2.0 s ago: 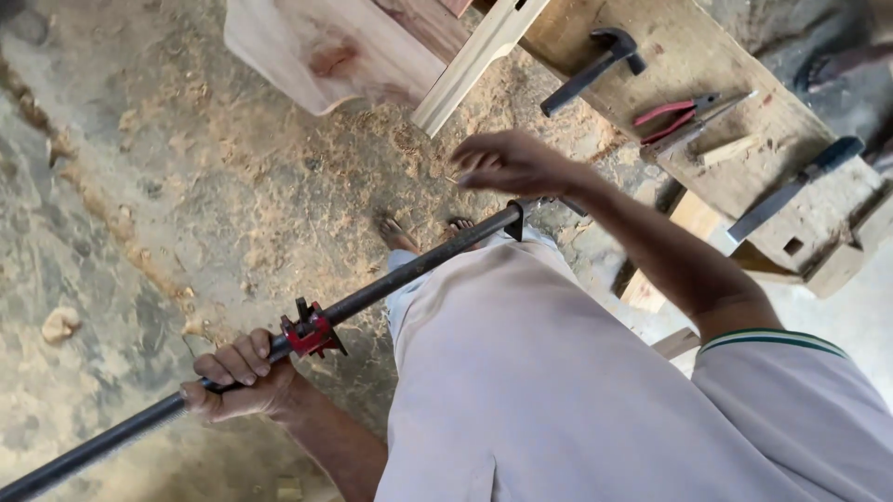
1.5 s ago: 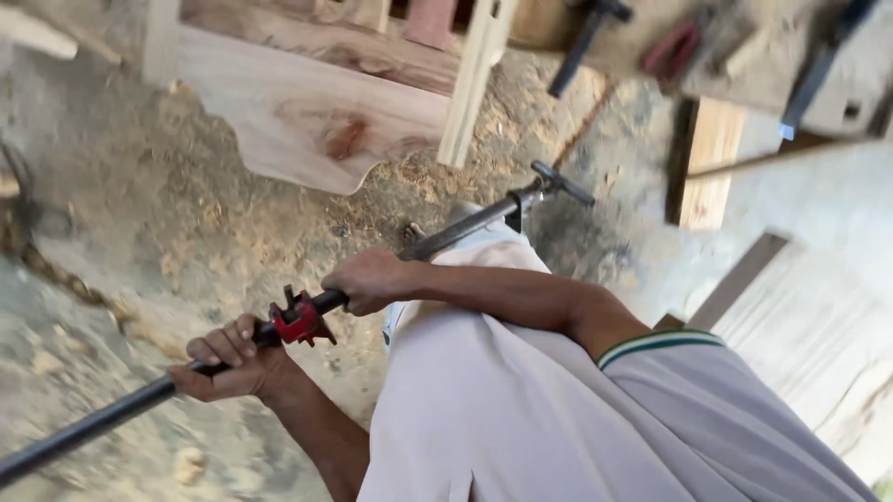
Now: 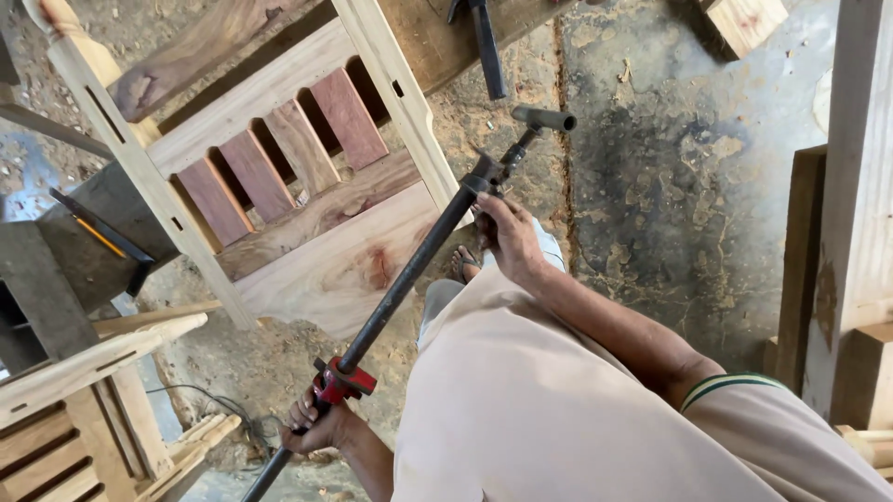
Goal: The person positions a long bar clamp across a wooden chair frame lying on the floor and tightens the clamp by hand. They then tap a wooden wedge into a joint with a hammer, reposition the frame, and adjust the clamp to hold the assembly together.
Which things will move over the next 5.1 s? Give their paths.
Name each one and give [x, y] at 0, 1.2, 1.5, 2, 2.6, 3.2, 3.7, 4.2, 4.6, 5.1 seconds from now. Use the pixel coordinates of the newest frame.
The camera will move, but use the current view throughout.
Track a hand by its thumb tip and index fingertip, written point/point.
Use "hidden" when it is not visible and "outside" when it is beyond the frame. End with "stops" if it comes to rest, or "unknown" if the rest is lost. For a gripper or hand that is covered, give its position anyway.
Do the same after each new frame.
long metal bar clamp with red jaw: [366, 342] [377, 335] [372, 340] [386, 354] [371, 346] [371, 337] [370, 345] [360, 350] [340, 334] [367, 310]
left hand: [277, 425]/[296, 428] [305, 400]/[322, 409] [291, 409]/[305, 418] [302, 417]/[315, 427] [280, 417]/[294, 423] [272, 408]/[287, 416] [282, 410]/[296, 419] [277, 404]/[291, 409] [259, 365]/[271, 373] [283, 319]/[300, 326]
right hand: [483, 205]/[480, 212] [500, 204]/[496, 198] [567, 156]/[539, 176] [552, 150]/[533, 105] [551, 235]/[545, 212] [497, 231]/[485, 223] [499, 243]/[496, 241] [532, 215]/[532, 218] [418, 304]/[406, 267] [405, 316]/[407, 296]

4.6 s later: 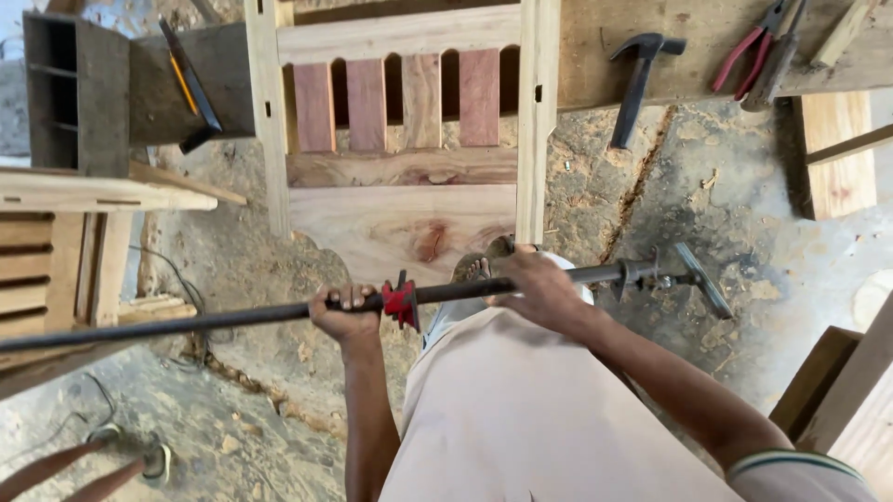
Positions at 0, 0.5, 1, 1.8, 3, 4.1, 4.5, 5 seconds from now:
long metal bar clamp with red jaw: [407, 297] [441, 288] [446, 303] [441, 315] [450, 297] [484, 325] [477, 328] [515, 283]
left hand: [322, 287]/[329, 300] [371, 257]/[380, 272] [383, 271]/[391, 276] [366, 300]/[370, 317] [466, 284]/[439, 290] [489, 312]/[468, 323] [495, 319]/[464, 328] [454, 308]/[443, 293]
right hand: [493, 306]/[495, 269] [468, 311]/[475, 294] [484, 323]/[491, 311] [469, 334]/[473, 319] [463, 316]/[474, 301] [507, 341]/[517, 326] [509, 340]/[512, 322] [556, 289]/[565, 278]

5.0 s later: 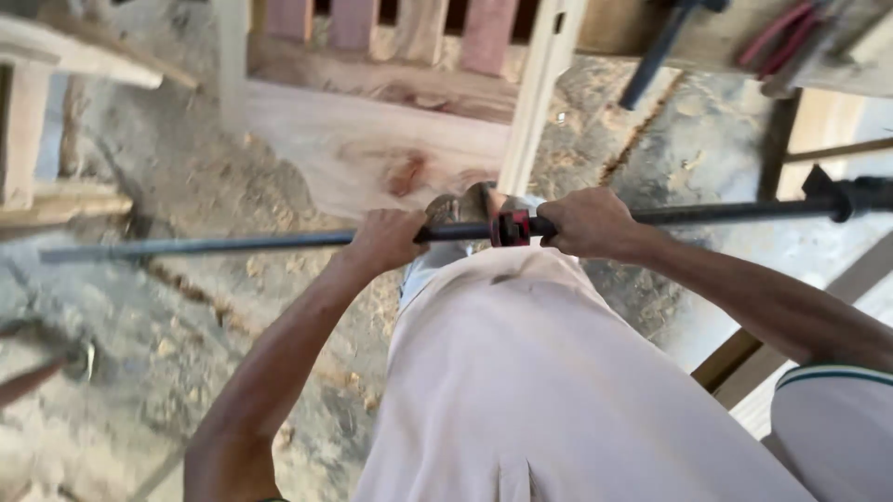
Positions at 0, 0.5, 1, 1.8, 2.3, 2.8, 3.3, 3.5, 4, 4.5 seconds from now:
long metal bar clamp with red jaw: [495, 230] [562, 208] [567, 203] [482, 233] [447, 245] [439, 259] [447, 254] [438, 250] [435, 260] [430, 266]
left hand: [427, 248]/[416, 231] [487, 250]/[471, 241] [491, 249]/[476, 247] [423, 268]/[406, 263] [361, 224]/[399, 234] [327, 226]/[363, 244] [306, 239]/[340, 252] [293, 244]/[328, 258] [288, 271]/[319, 284] [282, 271]/[313, 290]
right hand: [537, 242]/[548, 230] [706, 133]/[613, 139] [804, 89]/[733, 144] [518, 218]/[522, 216] [482, 253]/[486, 247] [688, 318]/[664, 328] [690, 283]/[674, 284] [688, 274]/[671, 273] [692, 262]/[672, 266] [696, 264]/[676, 259]

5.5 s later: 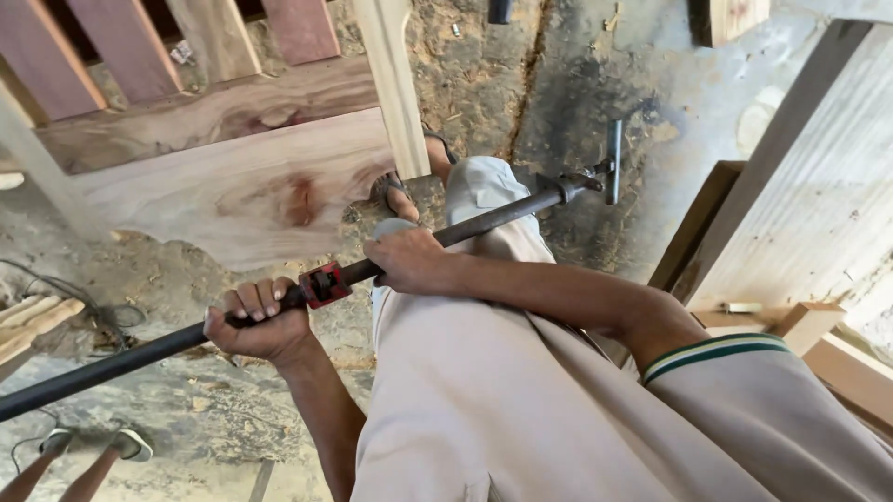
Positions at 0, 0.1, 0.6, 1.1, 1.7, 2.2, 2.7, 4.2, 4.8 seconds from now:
long metal bar clamp with red jaw: [332, 282] [334, 282] [335, 254] [322, 248] [243, 237] [192, 187] [194, 197] [213, 184] [203, 186]
left hand: [208, 312]/[243, 320] [216, 308]/[245, 314] [348, 273]/[307, 274] [335, 230]/[304, 225] [109, 266]/[98, 263] [73, 199]/[70, 195] [54, 218]/[51, 219] [79, 207]/[71, 207] [86, 215]/[87, 215]
right hand: [380, 287]/[377, 258] [378, 282]/[379, 259] [390, 244]/[405, 238] [364, 238]/[383, 237] [333, 220]/[344, 210] [293, 180]/[311, 166] [315, 176]/[317, 165] [312, 165]/[293, 140] [418, 116]/[398, 85]

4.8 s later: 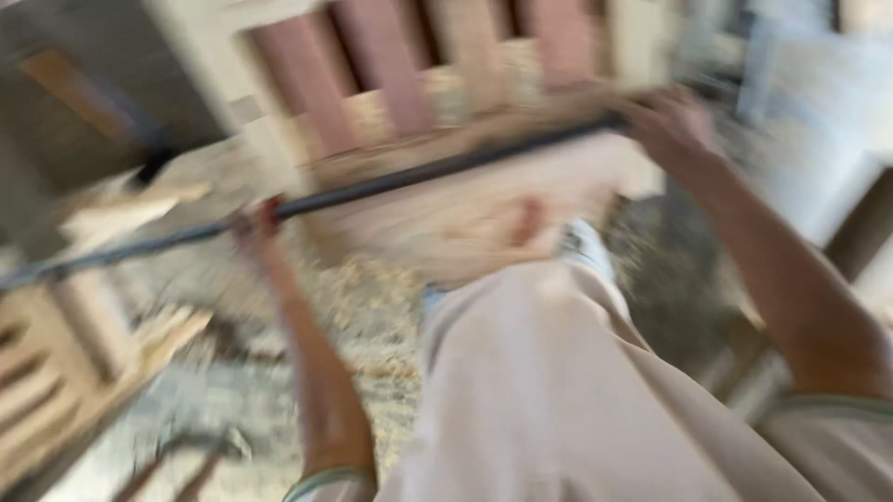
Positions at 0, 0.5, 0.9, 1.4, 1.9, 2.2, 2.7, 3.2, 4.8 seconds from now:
long metal bar clamp with red jaw: [384, 185] [363, 168] [365, 165] [415, 165] [444, 147] [442, 157] [442, 161] [400, 181] [385, 169]
left hand: [253, 204]/[246, 202] [245, 178]/[241, 177] [282, 166]/[249, 172] [282, 175]/[239, 178] [285, 168]/[240, 170] [284, 176]/[241, 175] [284, 179]/[240, 177] [287, 181]/[239, 186] [256, 184]/[218, 193]
right hand: [628, 132]/[614, 98] [620, 117]/[623, 97] [628, 125]/[622, 108] [752, 121]/[806, 92] [801, 125]/[818, 82] [781, 139]/[791, 104] [769, 42]/outside [810, 100]/[788, 76] unknown

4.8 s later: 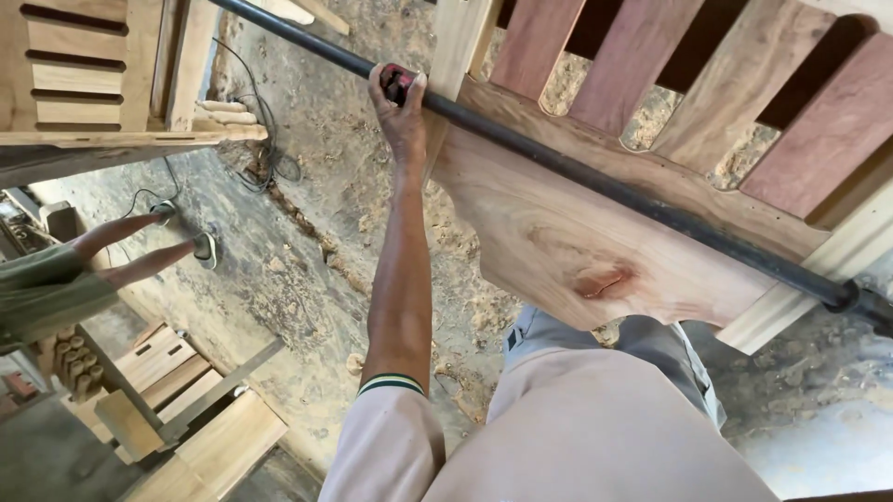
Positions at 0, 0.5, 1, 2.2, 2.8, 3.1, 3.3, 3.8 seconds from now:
long metal bar clamp with red jaw: [530, 148] [523, 145] [557, 154] [560, 153] [573, 152] stops
left hand: [419, 78]/[383, 62] [428, 78]/[400, 67] [436, 73]/[390, 55] [436, 73]/[396, 53] [443, 70]/[402, 49] stops

